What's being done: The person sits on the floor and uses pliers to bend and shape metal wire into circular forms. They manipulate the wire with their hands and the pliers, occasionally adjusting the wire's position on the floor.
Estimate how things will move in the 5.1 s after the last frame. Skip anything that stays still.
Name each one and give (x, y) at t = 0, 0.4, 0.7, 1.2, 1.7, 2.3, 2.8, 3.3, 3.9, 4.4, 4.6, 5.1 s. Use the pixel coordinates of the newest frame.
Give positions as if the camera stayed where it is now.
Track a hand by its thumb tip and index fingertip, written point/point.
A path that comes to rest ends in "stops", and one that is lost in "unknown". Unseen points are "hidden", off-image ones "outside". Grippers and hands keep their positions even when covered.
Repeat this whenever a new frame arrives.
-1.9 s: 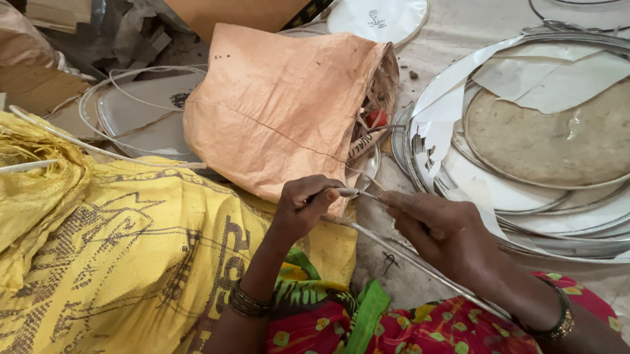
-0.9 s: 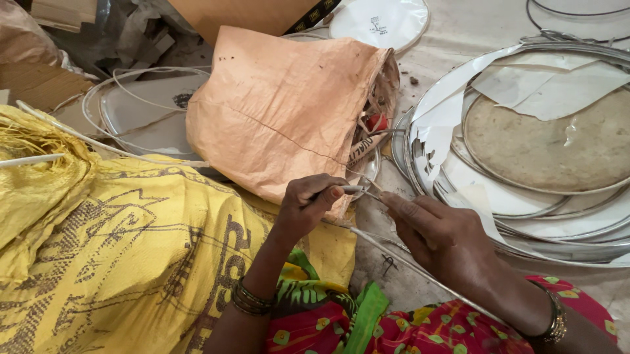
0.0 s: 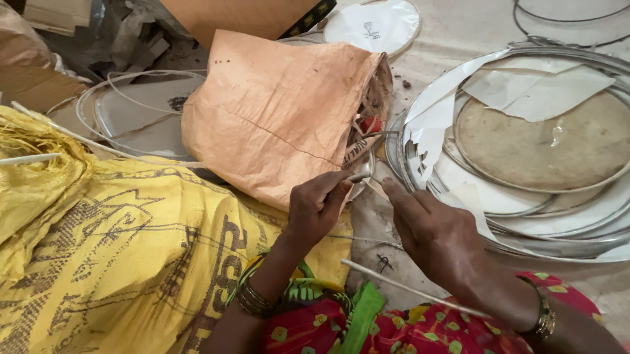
long bent silver wire: (379, 242) (384, 256) (384, 270) (399, 273) (395, 258) (408, 269) (397, 267) (407, 268) (419, 264) (402, 258) (391, 240) (382, 222)
thin metal pick tool: (384, 186) (394, 179) (411, 208) (416, 233) (396, 236) (408, 245) (399, 241) (404, 255) (490, 243) (464, 245) (434, 257) (389, 268)
left hand: (349, 181)/(351, 171) (351, 192)/(355, 174) (362, 215)/(363, 203) (363, 232)/(364, 222) (356, 231)/(359, 221) (359, 240)/(360, 232) (355, 239)/(360, 230) (364, 249)/(368, 240) (364, 239)/(372, 225) (339, 222)/(347, 214) (332, 227)/(337, 222) (338, 245)/(338, 239)
right hand: (397, 214)/(388, 182) (402, 196)/(392, 178) (416, 219)/(405, 209) (432, 243)/(421, 236) (410, 256)/(391, 234) (420, 250)/(400, 242) (426, 268)/(392, 235) (416, 271)/(399, 260) (504, 271)/(492, 245) (460, 261)/(454, 234) (433, 273)/(427, 248) (405, 293)/(390, 256)

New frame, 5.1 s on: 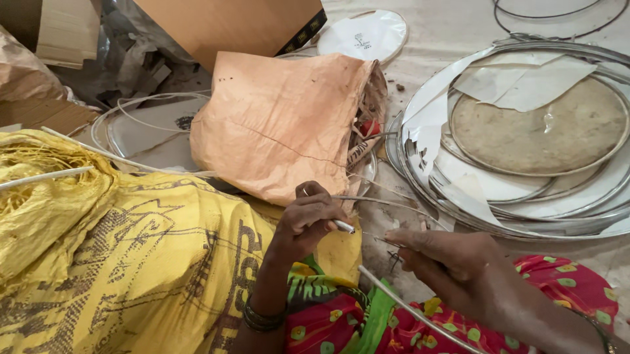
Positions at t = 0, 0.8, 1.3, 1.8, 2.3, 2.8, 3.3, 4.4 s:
long bent silver wire: (382, 202) (379, 202) (369, 231) (369, 237) (369, 237) (373, 234) (369, 233) (379, 229)
thin metal pick tool: (392, 243) (379, 237) (389, 224) (385, 221) (386, 218) (395, 214) (385, 226) (396, 208)
left hand: (343, 225)/(343, 221) (342, 226)/(342, 223) (344, 204)/(351, 196) (344, 202)/(349, 194) (345, 203)/(349, 194) (345, 208)/(349, 198) (346, 206)/(348, 196) (360, 215)/(365, 205)
right hand: (408, 265)/(392, 233) (398, 261)/(376, 226) (401, 235)/(388, 215) (395, 230)/(381, 215) (397, 227)/(383, 215) (403, 220)/(391, 211) (399, 234)/(382, 220) (405, 217)/(394, 206)

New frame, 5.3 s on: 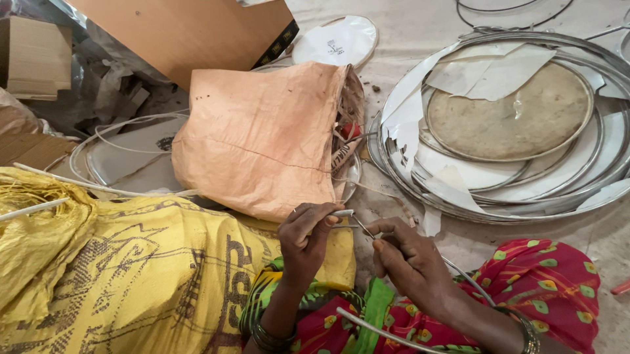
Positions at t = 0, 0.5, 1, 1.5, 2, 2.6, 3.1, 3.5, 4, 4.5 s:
long bent silver wire: (352, 226) (354, 230) (354, 240) (353, 240) (368, 226) (334, 247) (320, 250) stops
thin metal pick tool: (370, 234) (369, 233) (367, 226) (367, 220) (355, 225) (334, 282) (326, 276) (324, 272) (330, 272) (331, 274)
left hand: (334, 213)/(337, 202) (335, 213)/(337, 203) (339, 211)/(338, 202) (336, 205)/(338, 201) (326, 209)/(330, 207) (296, 275)/(303, 273) (297, 276)/(303, 274) stops
right hand: (381, 243)/(369, 232) (378, 244)/(367, 234) (371, 238)/(366, 226) (369, 232)/(366, 219) (358, 234)/(353, 227) (367, 295)/(335, 277) (355, 288)/(334, 270) (354, 285)/(327, 264) (358, 288)/(330, 262) (358, 289)/(329, 264)

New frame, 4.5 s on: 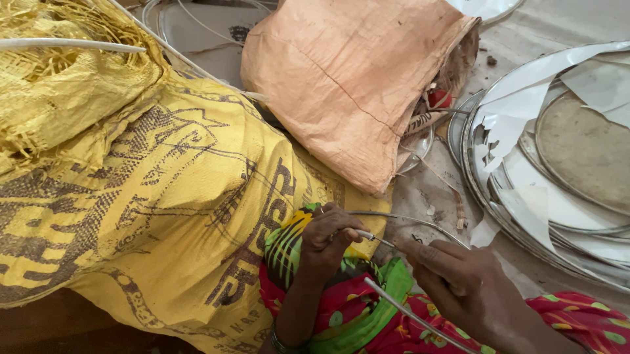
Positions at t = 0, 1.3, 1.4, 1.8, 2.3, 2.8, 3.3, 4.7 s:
long bent silver wire: (390, 215) (387, 269) (390, 237) (421, 249) (439, 243) (434, 237) (432, 235) (469, 249)
thin metal pick tool: (392, 246) (396, 236) (402, 231) (459, 214) (479, 179) (473, 167) (475, 165) (479, 218)
left hand: (361, 232)/(361, 227) (361, 223)/(368, 215) (362, 221)/(371, 211) (402, 186)/(413, 172) (424, 160)/(429, 152) (426, 156)/(431, 146) (428, 158)/(432, 148) (438, 205)/(445, 199)
right hand: (415, 273)/(395, 236) (416, 263)/(397, 229) (424, 260)/(403, 225) (479, 242)/(460, 208) (503, 208)/(482, 180) (502, 200)/(480, 173) (508, 202)/(482, 173) (519, 233)/(487, 205)

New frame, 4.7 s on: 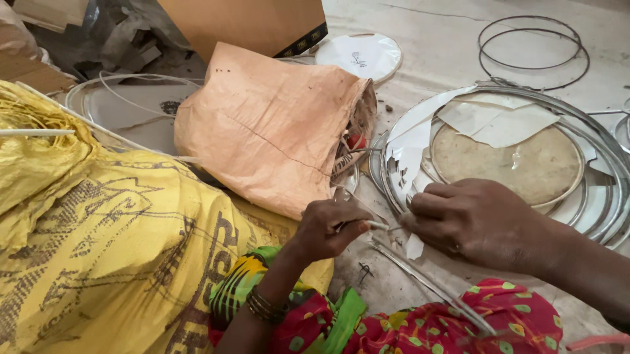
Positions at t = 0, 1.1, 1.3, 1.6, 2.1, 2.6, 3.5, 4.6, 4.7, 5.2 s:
long bent silver wire: (399, 258) (397, 250) (397, 251) (398, 251) (390, 248) (385, 240) (381, 235) (403, 258) (398, 249) (412, 258)
red-handled pliers: (598, 342) (598, 342) (598, 342) (598, 342) (598, 342) (598, 342) (598, 342) (598, 342) (598, 342) (624, 339)
thin metal pick tool: (399, 228) (398, 210) (398, 209) (397, 209) (391, 219) (388, 218) (374, 205) outside outside hidden
left hand: (367, 225)/(371, 218) (359, 208)/(359, 205) (359, 207)/(359, 205) (359, 206)/(358, 201) (354, 218)/(359, 214) (349, 217)/(355, 210) (343, 195)/(349, 195) (329, 177)/(334, 173) (333, 175)/(337, 173) (344, 208)/(346, 210)
right hand: (430, 234)/(401, 216) (419, 223)/(402, 204) (417, 223)/(402, 205) (411, 225)/(400, 205) (417, 233)/(398, 213) (408, 228)/(387, 211) (385, 210)/(374, 206) outside outside (603, 328)/outside

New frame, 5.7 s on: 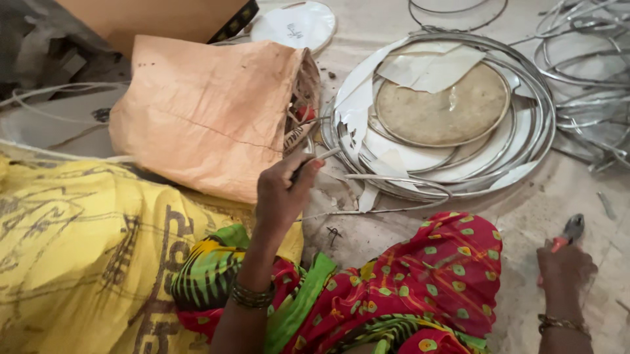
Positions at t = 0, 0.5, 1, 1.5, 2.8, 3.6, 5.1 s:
long bent silver wire: (340, 212) (360, 219) (397, 189) (392, 125) (361, 221) (353, 236) (316, 227)
red-handled pliers: (565, 239) (555, 244) (429, 164) (459, 106) (477, 209) outside (325, 287)
left hand: (316, 161)/(316, 158) (341, 164)/(342, 164) (387, 163)/(385, 164) (378, 136)/(378, 137) (329, 153)/(327, 146) (274, 183)/(279, 180) (275, 190)/(285, 185)
right hand: (542, 251)/(555, 261) (549, 242)/(550, 240) (444, 187)/(458, 169) (471, 149)/(482, 141) (515, 243)/(500, 213) (476, 286)/(458, 243) (364, 251)/(366, 225)

